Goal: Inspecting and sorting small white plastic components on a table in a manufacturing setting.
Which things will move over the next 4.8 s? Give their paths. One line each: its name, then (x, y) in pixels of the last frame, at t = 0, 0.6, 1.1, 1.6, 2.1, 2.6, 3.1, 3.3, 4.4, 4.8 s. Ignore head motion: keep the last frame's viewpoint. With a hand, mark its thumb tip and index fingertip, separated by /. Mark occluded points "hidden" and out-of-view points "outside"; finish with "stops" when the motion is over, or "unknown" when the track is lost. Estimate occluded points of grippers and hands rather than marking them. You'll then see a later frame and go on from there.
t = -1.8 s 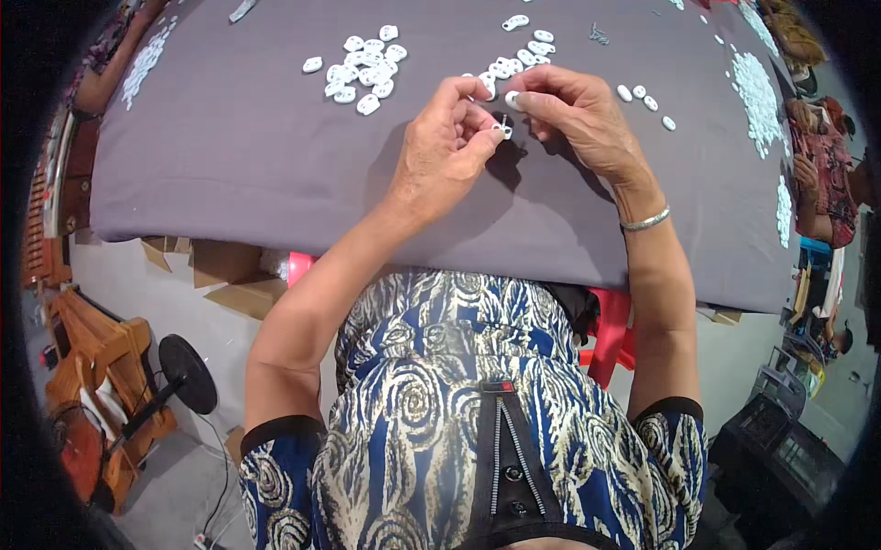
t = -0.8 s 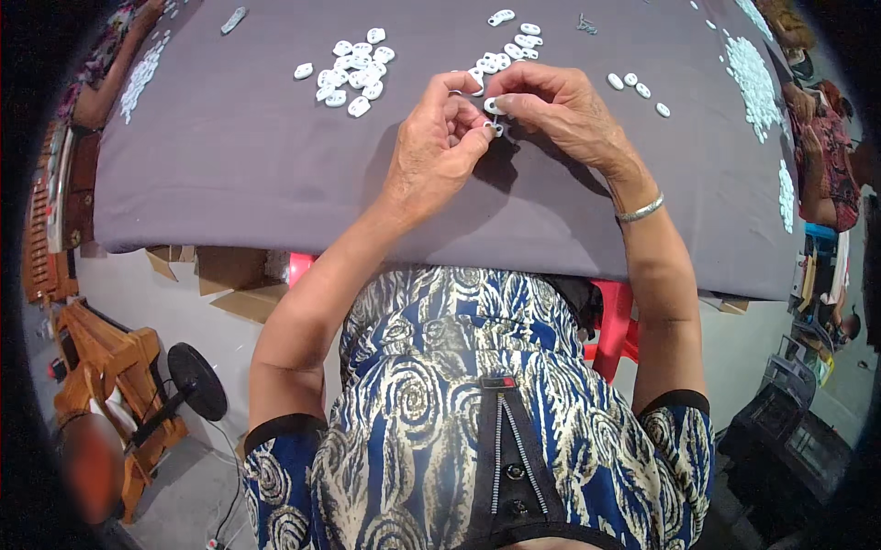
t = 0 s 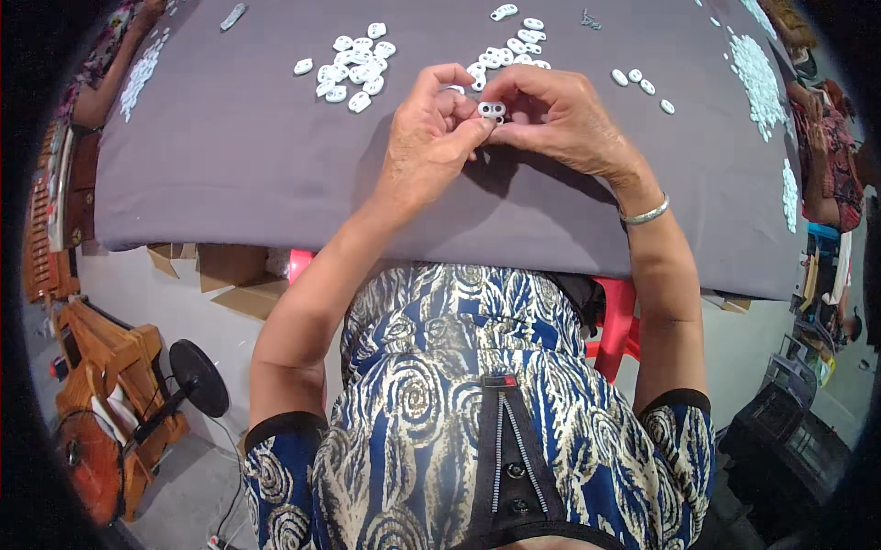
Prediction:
left hand: (487, 120)/(473, 81) (489, 113)/(476, 75) (481, 115)/(480, 82) (477, 107)/(502, 87) (451, 74)/(480, 97) (449, 74)/(460, 82) (403, 62)/(401, 60) (347, 48)/(336, 40) (452, 102)/(456, 88) (454, 107)/(459, 86)
right hand: (496, 129)/(491, 102) (497, 125)/(490, 96) (480, 138)/(495, 113) (455, 147)/(466, 127) (458, 150)/(458, 131) (449, 124)/(471, 117) (501, 72)/(528, 71) (530, 71)/(535, 58) (493, 82)/(490, 73) (494, 90)/(500, 84)

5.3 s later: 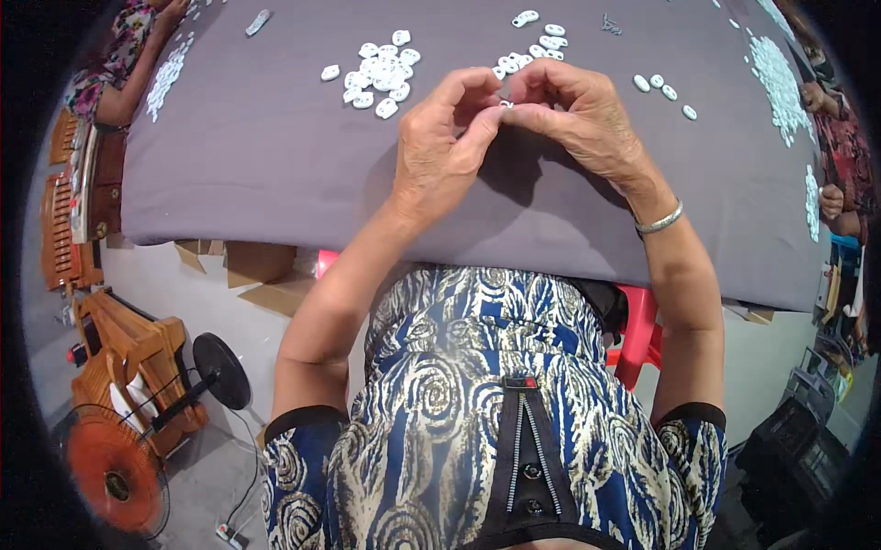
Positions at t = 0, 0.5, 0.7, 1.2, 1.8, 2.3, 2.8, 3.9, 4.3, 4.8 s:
white oval plastic base piece: (505, 104) (499, 103) (498, 105) (484, 104) (477, 106) (487, 103) (495, 105) (506, 115) (503, 116) (498, 108)
small metal pin: hidden hidden hidden hidden hidden (605, 27) (509, 89) (503, 107) (497, 107) hidden
left hand: (495, 114)/(493, 79) (493, 105)/(483, 80) (497, 111)/(488, 81) (478, 105)/(464, 77) (473, 105)/(461, 85) (485, 105)/(474, 85) (492, 108)/(482, 85) (501, 118)/(489, 92) (498, 114)/(487, 91) (495, 111)/(480, 85)
right hand: (510, 111)/(516, 100) (512, 105)/(512, 106) (515, 112)/(514, 113) (598, 37)/(595, 38) (615, 14)/(619, 11) (609, 31)/(611, 34) (526, 84)/(517, 89) (511, 97)/(511, 96) (505, 98)/(515, 99) (563, 75)/(565, 76)

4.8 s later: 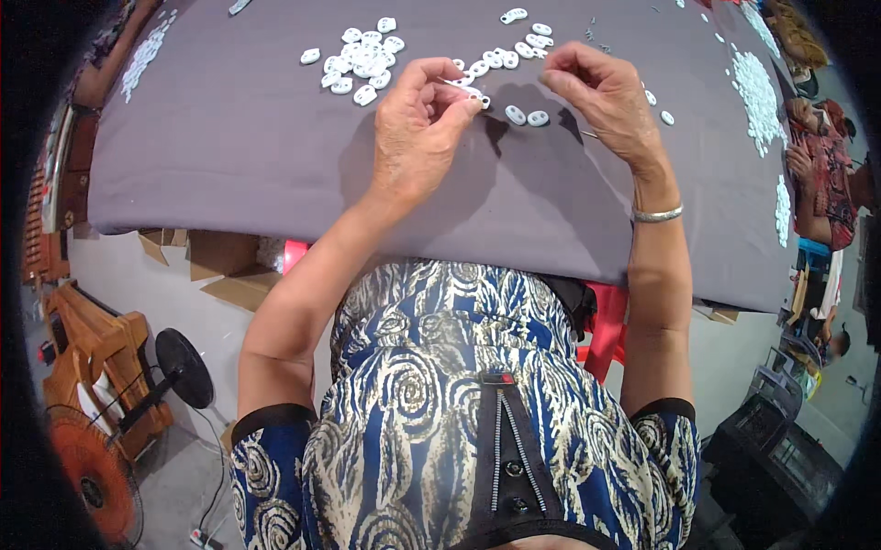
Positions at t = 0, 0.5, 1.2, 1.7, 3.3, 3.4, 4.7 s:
white oval plastic cover piece: (515, 115) (512, 114) (530, 103) (522, 103) (493, 87) (492, 87) (490, 96)
right hand: (549, 72)/(549, 74) (517, 117)/(523, 103) (535, 102)/(530, 91) (521, 111)/(525, 91) (506, 81)/(499, 82) (506, 81)/(499, 82) (495, 106)/(496, 89)

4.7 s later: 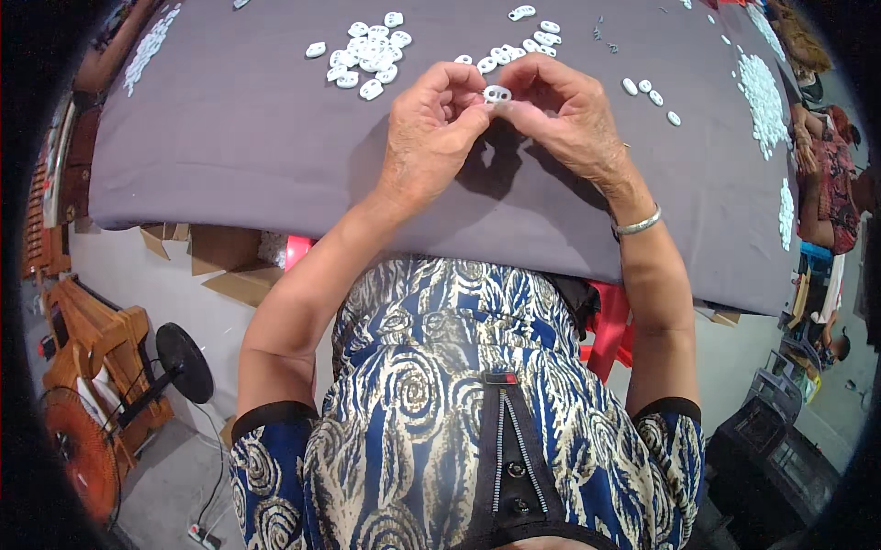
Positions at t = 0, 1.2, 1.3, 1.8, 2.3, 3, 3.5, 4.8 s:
white oval plastic base piece: (494, 106) (502, 120) (502, 119) (501, 116) (494, 107) (485, 96) (366, 40) hidden
white oval plastic cover piece: (497, 94) (502, 106) (497, 107) (500, 108) (494, 102) (485, 93) (366, 37) hidden
left hand: (489, 106)/(483, 88) (490, 107)/(485, 85) (490, 104)/(487, 85) (476, 87)/(492, 71) (448, 79)/(487, 102) (480, 81)/(475, 80) (366, 29)/(361, 25) (457, 99)/(464, 74)
right hand: (502, 103)/(504, 86) (491, 125)/(496, 94) (489, 126)/(499, 101) (475, 133)/(506, 115) (441, 151)/(444, 132) (471, 112)/(497, 103) (474, 92)/(461, 74) (551, 97)/(543, 76)

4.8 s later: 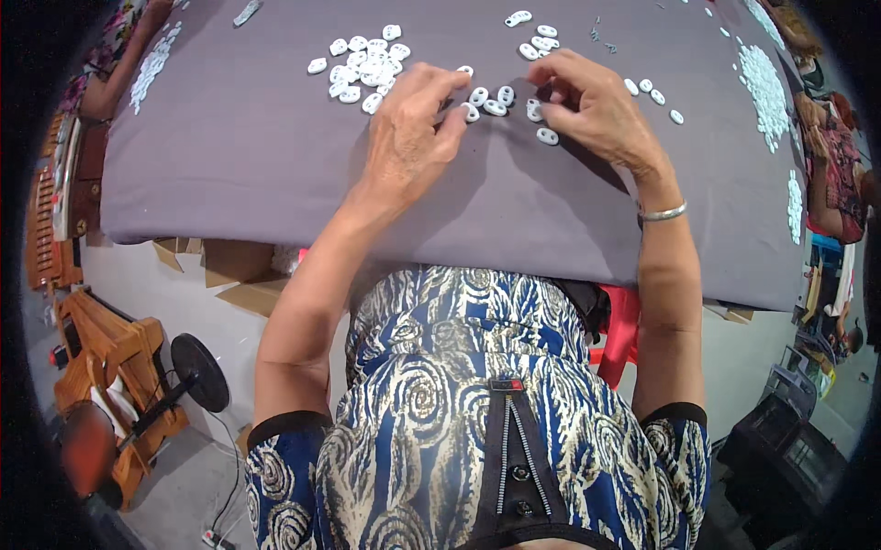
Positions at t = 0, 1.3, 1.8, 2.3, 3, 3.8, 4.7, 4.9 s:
white oval plastic base piece: (468, 111) (473, 102) (505, 106) (496, 119) (499, 108) (499, 106) (501, 124) (497, 122)
left hand: (458, 110)/(462, 83) (470, 113)/(476, 93) (505, 128)/(496, 89) (489, 122)/(486, 86) (488, 105)/(482, 78) (485, 108)/(480, 83) (498, 126)/(493, 97) (495, 124)/(488, 98)
right hand: (550, 102)/(542, 81) (533, 93)/(535, 89) (513, 94)/(512, 94) (511, 115)/(509, 105) (512, 104)/(506, 112) (504, 99)/(513, 113) (622, 17)/(627, 24) (596, 16)/(607, 25)

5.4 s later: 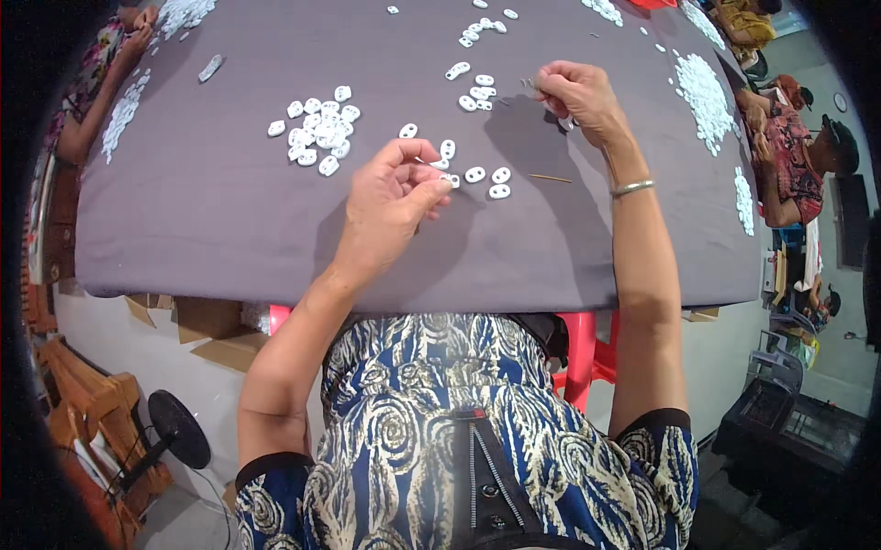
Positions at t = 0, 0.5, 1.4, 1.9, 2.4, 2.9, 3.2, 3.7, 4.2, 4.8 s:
white oval plastic base piece: (450, 180) (449, 175) (450, 177) (449, 178) (451, 177) (454, 183) (454, 185) (452, 183) (443, 174) (435, 166)
small metal pin: (534, 85) (454, 158) (444, 168) (439, 170) (448, 168) (448, 175) (446, 178) (446, 176) (445, 175) hidden
left hand: (444, 181)/(438, 158) (443, 176)/(435, 152) (443, 180)/(436, 150) (441, 178)/(435, 154) (442, 179)/(437, 151) (444, 182)/(439, 155) (441, 186)/(431, 154) (438, 180)/(418, 150) (436, 175)/(412, 144) (431, 167)/(413, 134)
right hand: (538, 79)/(538, 89) (462, 146)/(458, 155) (451, 158)/(449, 162) (450, 159)/(450, 165) (456, 158)/(453, 166) (459, 166)/(457, 169) (457, 168)/(457, 170) (456, 169)/(458, 171) (460, 170)/(461, 176) (469, 149)/(467, 153)

